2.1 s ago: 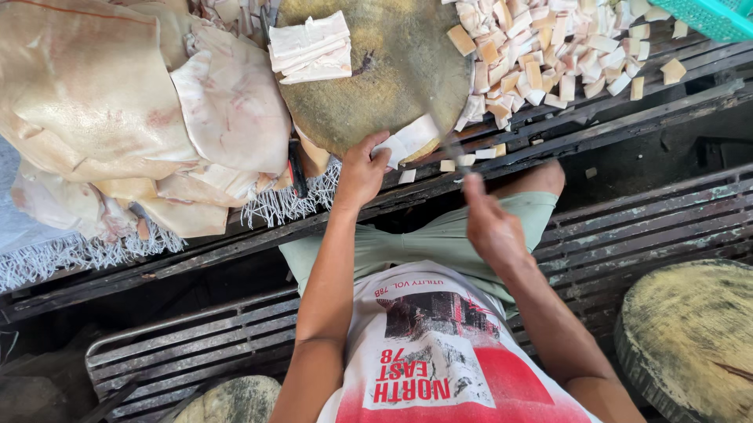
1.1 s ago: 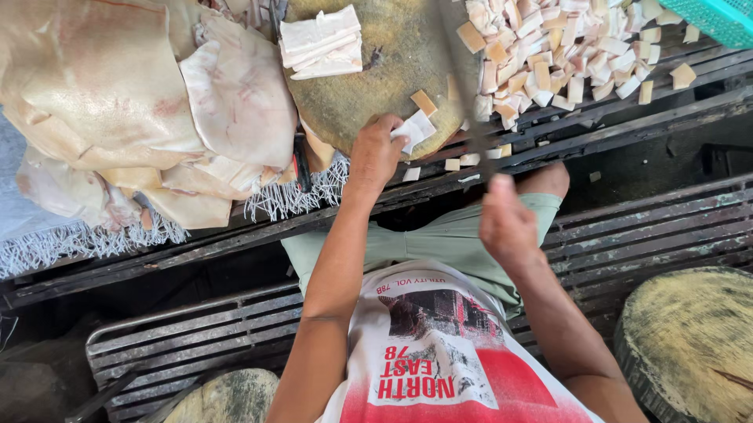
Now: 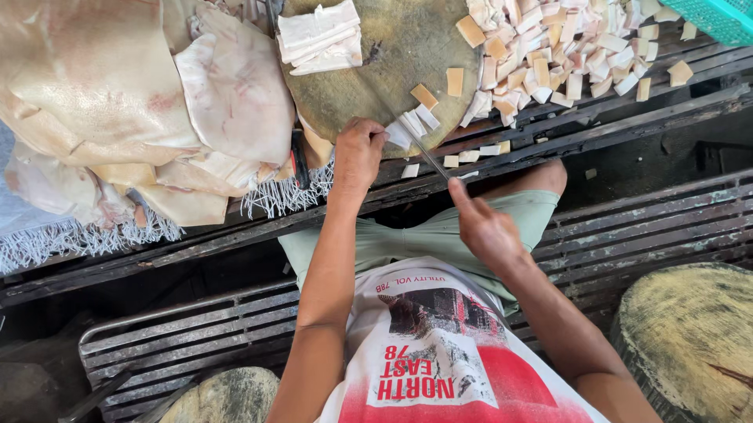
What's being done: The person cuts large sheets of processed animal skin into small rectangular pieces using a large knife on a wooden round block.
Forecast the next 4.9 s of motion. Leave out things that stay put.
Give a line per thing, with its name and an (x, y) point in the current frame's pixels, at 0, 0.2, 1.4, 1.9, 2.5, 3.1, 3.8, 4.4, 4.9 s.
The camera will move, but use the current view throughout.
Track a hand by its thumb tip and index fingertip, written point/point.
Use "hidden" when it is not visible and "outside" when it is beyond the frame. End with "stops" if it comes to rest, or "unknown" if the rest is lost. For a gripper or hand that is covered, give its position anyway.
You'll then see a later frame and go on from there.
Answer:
large machete knife: (416, 141) (427, 127) (484, 87) (465, 99) (429, 111) (437, 110) (490, 93) (429, 109) (505, 70)
white skin strip: hidden hidden (343, 26) (403, 118) (411, 129) (406, 133) (404, 131) (397, 134) hidden
left hand: (384, 135)/(379, 133) (383, 143)/(384, 142) (317, 37)/(320, 26) (398, 134)/(395, 113) (396, 154)/(396, 118) (380, 162)/(389, 145) (388, 152)/(396, 137) (382, 147)/(380, 141) (313, 52)/outside
right hand: (471, 218)/(459, 182) (472, 211)/(471, 174) (491, 166)/(505, 131) (480, 181)/(492, 146) (470, 193)/(467, 159) (483, 192)/(480, 158) (506, 190)/(524, 155) (482, 212)/(484, 175) (521, 145)/(531, 106)

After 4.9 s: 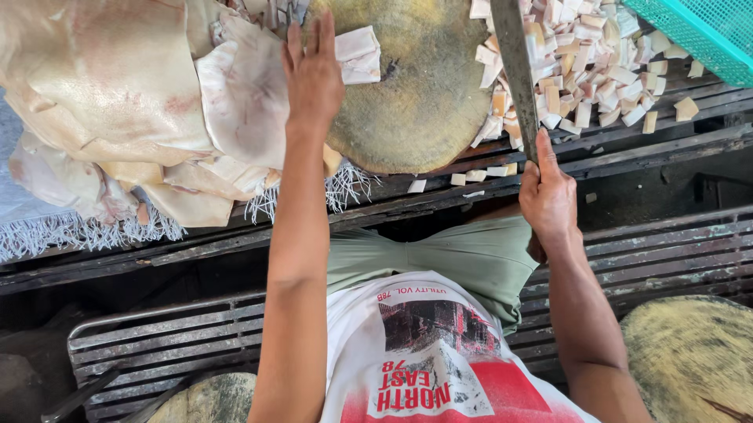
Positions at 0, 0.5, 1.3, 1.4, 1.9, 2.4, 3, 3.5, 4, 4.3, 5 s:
large machete knife: (521, 94) (513, 112) (492, 121) (490, 126) (485, 119) (481, 121) (612, 114) (573, 115) (542, 115) (442, 121) (478, 116)
white skin strip: hidden hidden (387, 55) (431, 118) (424, 116) (387, 62) (433, 142) (431, 141) (429, 139) (431, 137) (421, 147)
tapered skin strip: hidden hidden (412, 80) (412, 80) (412, 80) (366, 47) stops
left hand: (334, 62)/(321, 9) (341, 55)/(341, 44) (384, 69)/(385, 57) (430, 118)/(422, 91) (422, 134)/(413, 108) (392, 93)/(383, 77) (416, 143)/(409, 142) (426, 163)/(415, 124) (430, 163)/(415, 132) (423, 160)/(417, 137) (428, 164)/(414, 139)
right hand: (531, 167)/(544, 131) (514, 179)/(534, 144) (494, 191)/(511, 155) (494, 194)/(510, 158) (496, 194)/(509, 159) (491, 195)/(505, 159) (545, 213)/(579, 193) (548, 215)/(570, 188) (539, 208)/(563, 179) (484, 216)/(483, 180) (502, 215)/(517, 184)

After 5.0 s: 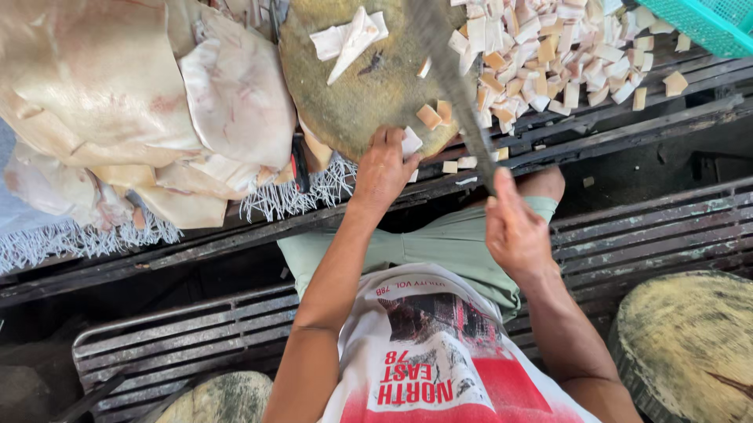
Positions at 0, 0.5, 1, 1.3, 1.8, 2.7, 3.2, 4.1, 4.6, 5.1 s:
large machete knife: (464, 108) (431, 125) (463, 112) (476, 106) (435, 118) (438, 116) (421, 123) (425, 165) (470, 106) (496, 94)
tapered skin strip: (354, 43) (354, 43) (357, 37) (383, 66) (369, 128) (402, 136) (406, 136) (414, 128) hidden hidden
long white skin strip: (346, 36) (346, 36) (346, 36) (346, 36) (346, 36) (346, 36) (346, 36) (346, 36) (404, 85) (426, 129)
left hand: (418, 159)/(402, 134) (398, 146)/(377, 120) (357, 74)/(332, 45) (383, 94)/(381, 81) (350, 143)/(350, 126) (388, 156)/(385, 146) (395, 150)/(392, 141) (317, 68)/(310, 32) (390, 115)/(390, 86) (413, 157)/(408, 128)
right hand: (493, 207)/(506, 175) (477, 216)/(479, 176) (499, 188)/(500, 156) (504, 180)/(508, 144) (474, 203)/(477, 167) (477, 201)/(478, 163) (470, 206)/(466, 171) (480, 229)/(471, 195) (494, 178)/(499, 143) (497, 189)/(511, 165)

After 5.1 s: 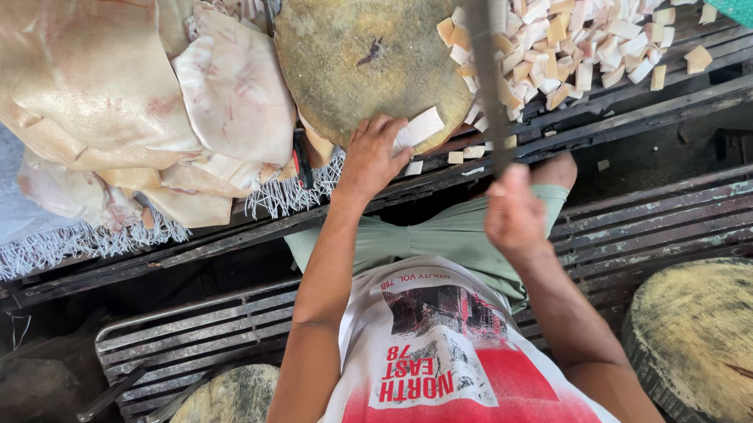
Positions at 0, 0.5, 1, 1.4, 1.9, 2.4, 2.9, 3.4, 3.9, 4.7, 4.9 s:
large machete knife: (491, 88) (500, 91) (537, 99) (438, 98) (415, 120) (474, 62) (430, 44) (328, 79) (458, 68) (456, 91) (445, 95)
long white skin strip: (414, 130) (403, 136) (403, 136) (399, 137) (392, 147) hidden hidden hidden hidden hidden hidden
pale skin sheet with pink patches: (235, 92) (235, 92) (235, 92) (235, 92) (235, 92) (235, 92) (235, 92) (243, 77) (359, 67) (402, 61) (394, 63)
left hand: (409, 154)/(403, 125) (384, 171)/(380, 147) (396, 165)/(390, 146) (398, 159)/(391, 145) (400, 164)/(387, 152) (425, 124)/(427, 102) (355, 75)/(342, 48) (238, 125)/(215, 126) (397, 126)/(402, 91) (380, 74)/(352, 56) (407, 155)/(374, 105)
right hand: (494, 186)/(507, 162) (499, 200)/(529, 173) (512, 205)/(537, 174) (483, 197)/(488, 164) (472, 209)/(472, 174) (523, 132)/(515, 100) (453, 116)/(456, 67) (369, 149)/(366, 104) (461, 158)/(475, 112) (475, 168)/(485, 133) (473, 173)/(479, 136)

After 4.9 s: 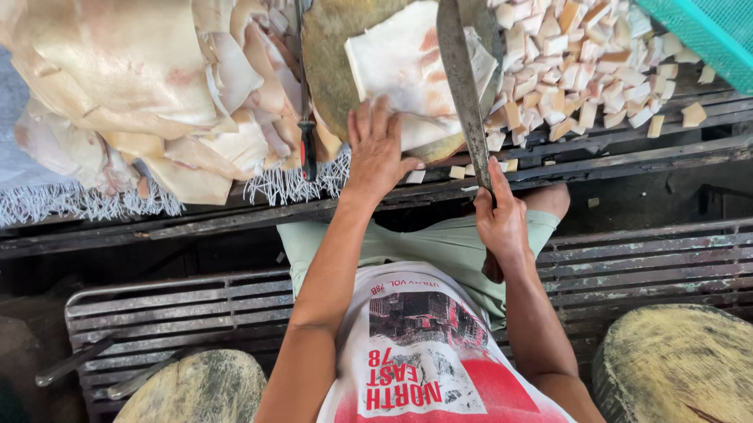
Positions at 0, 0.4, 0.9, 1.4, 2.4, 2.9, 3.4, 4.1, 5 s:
large machete knife: (467, 112) (441, 123) (668, 153) (472, 132) (465, 123) (489, 114) (447, 147) (578, 127) (438, 109)
pale skin sheet with pink patches: (418, 73) (413, 83) (411, 85) (411, 85) (409, 88) (408, 95) (417, 116) (413, 116) (417, 122)
left hand: (421, 164)/(398, 111) (413, 180)/(425, 161) (413, 175)/(431, 162) (413, 151)/(411, 136) (398, 165)/(395, 157) (400, 178)/(396, 168) (394, 183)/(389, 172) (390, 196)/(386, 185) (366, 202)/(361, 189)
right hand: (483, 191)/(494, 156) (475, 217)/(480, 181) (564, 238)/(622, 235) (498, 232)/(507, 198) (489, 229)/(500, 195) (500, 216)/(522, 189) (482, 230)/(485, 192) (525, 229)/(555, 209) (469, 201)/(478, 166)

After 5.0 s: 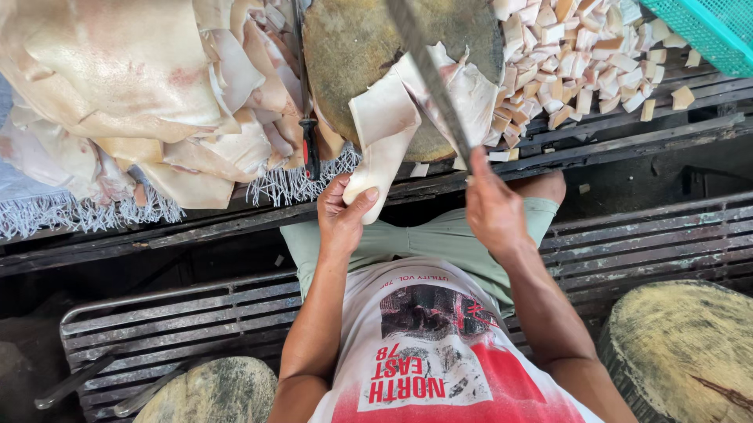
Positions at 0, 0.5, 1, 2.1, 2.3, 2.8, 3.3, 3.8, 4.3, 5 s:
large machete knife: (440, 96) (430, 96) (523, 110) (430, 118) (415, 120) (418, 123) (471, 100) (435, 136) (505, 96) (461, 106)
pale skin sheet with pink patches: (418, 112) (458, 88) (458, 88) (415, 119) (415, 120) (417, 119) (413, 125) (379, 143) (372, 124) (405, 132)
white half sheet of skin: hidden (344, 130) hidden (426, 14) stops
left hand: (373, 193)/(367, 180) (330, 145)/(314, 123) unknown
right hand: (475, 186)/(483, 151) (468, 189)/(471, 150) (510, 185)/(533, 153) (466, 202)/(469, 166) (457, 202)/(457, 166) (464, 201)/(459, 165) (495, 203)/(513, 173) (477, 210)/(473, 174) (506, 196)/(530, 165) (491, 190)/(496, 155)

